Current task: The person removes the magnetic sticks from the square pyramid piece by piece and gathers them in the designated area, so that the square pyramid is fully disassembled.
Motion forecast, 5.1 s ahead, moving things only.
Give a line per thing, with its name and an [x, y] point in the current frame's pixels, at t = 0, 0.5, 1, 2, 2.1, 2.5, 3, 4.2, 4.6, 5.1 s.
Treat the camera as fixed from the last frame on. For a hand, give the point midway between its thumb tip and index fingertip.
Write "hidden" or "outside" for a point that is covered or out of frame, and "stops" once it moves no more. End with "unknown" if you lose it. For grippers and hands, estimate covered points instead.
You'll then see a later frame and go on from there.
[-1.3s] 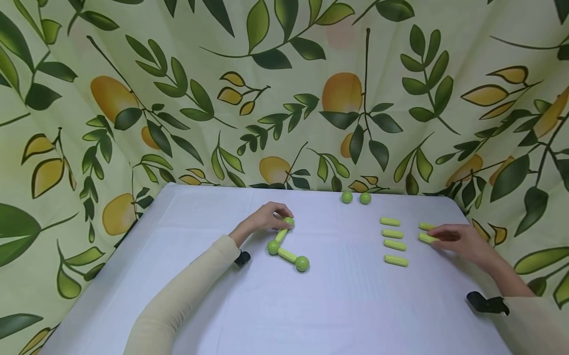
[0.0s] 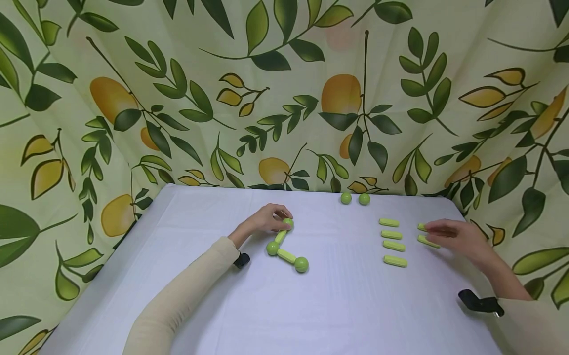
green magnetic ball: [288, 224] [288, 224] [288, 225] [302, 238] [303, 241] [302, 241] [301, 241] [303, 241] [305, 240] [322, 235]
green magnetic ball: [272, 248] [272, 248] [272, 248] [271, 239] [271, 240] [270, 242] [271, 239] stops
light green magnetic stick: [286, 256] [286, 256] [286, 256] [269, 254] stops
green magnetic ball: [301, 264] [301, 264] [301, 264] [268, 271] stops
left hand: [294, 225] [294, 225] [291, 226] [306, 240] [306, 242] [298, 242] [280, 243] stops
right hand: [433, 234] [409, 225] [378, 221] [341, 228] [336, 229] [320, 234] [302, 241] [299, 245] [301, 244] [320, 237]

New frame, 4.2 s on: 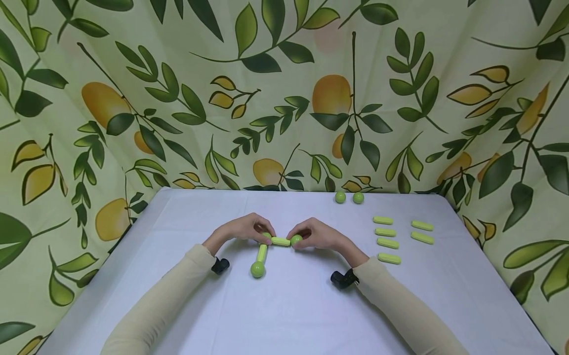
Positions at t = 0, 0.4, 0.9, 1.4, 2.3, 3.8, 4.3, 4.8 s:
green magnetic ball: [297, 241] [299, 239] [316, 235] [333, 230] [345, 213] [335, 209] stops
right hand: [293, 245] [296, 243] [314, 237] [333, 231] [347, 214] [338, 208] stops

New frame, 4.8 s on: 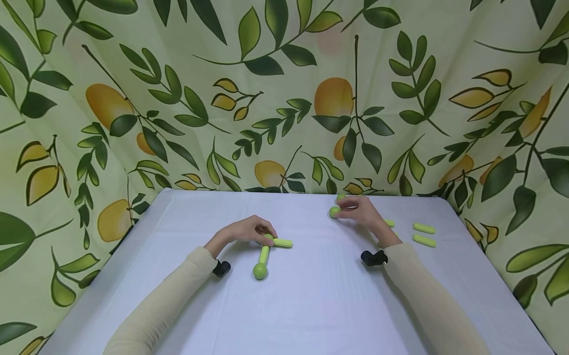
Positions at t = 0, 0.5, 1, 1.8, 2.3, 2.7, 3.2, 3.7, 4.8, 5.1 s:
light green magnetic stick: [283, 243] [283, 243] [283, 243] [283, 243] [280, 243] [280, 243] [280, 243] [288, 240] [351, 237] [368, 237]
right hand: [341, 210] [347, 210] [338, 223] [303, 240] [285, 243] [280, 246] [280, 246] [287, 241] [352, 240] [371, 241]

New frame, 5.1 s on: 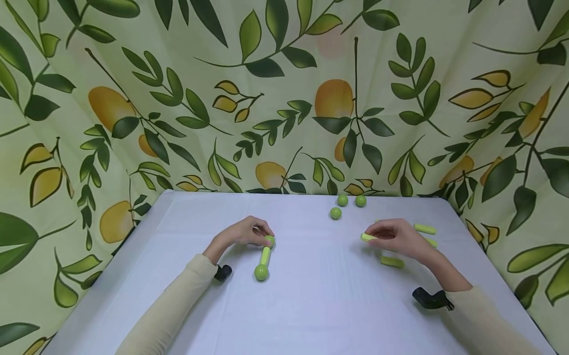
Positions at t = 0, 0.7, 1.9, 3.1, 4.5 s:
light green magnetic stick: [369, 238] [421, 247] [425, 253] stops
green magnetic ball: [261, 272] [261, 272] [261, 272] [261, 272] [239, 254]
right hand: [372, 241] [424, 250] [428, 257] [387, 231] [325, 237]

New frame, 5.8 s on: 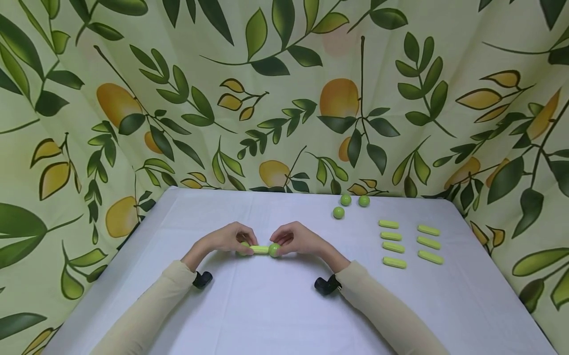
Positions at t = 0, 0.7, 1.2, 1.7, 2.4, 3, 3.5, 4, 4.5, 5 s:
green magnetic ball: [275, 249] [276, 249] [286, 245] [314, 238] [349, 234] [359, 218] [356, 214] stops
right hand: [275, 250] [272, 255] [282, 249] [312, 241] [350, 235] [362, 218] [358, 214] [357, 213] [356, 213] [365, 210]

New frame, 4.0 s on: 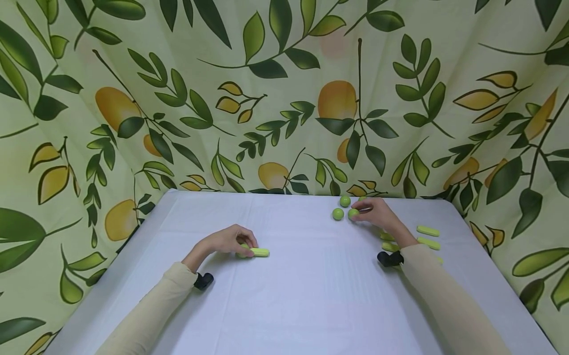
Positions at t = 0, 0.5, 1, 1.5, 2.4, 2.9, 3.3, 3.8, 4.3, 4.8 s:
right hand: [356, 214] [356, 214] [364, 211] [362, 216] [327, 233] [295, 243] [277, 246] [265, 251] [256, 254] [256, 253]

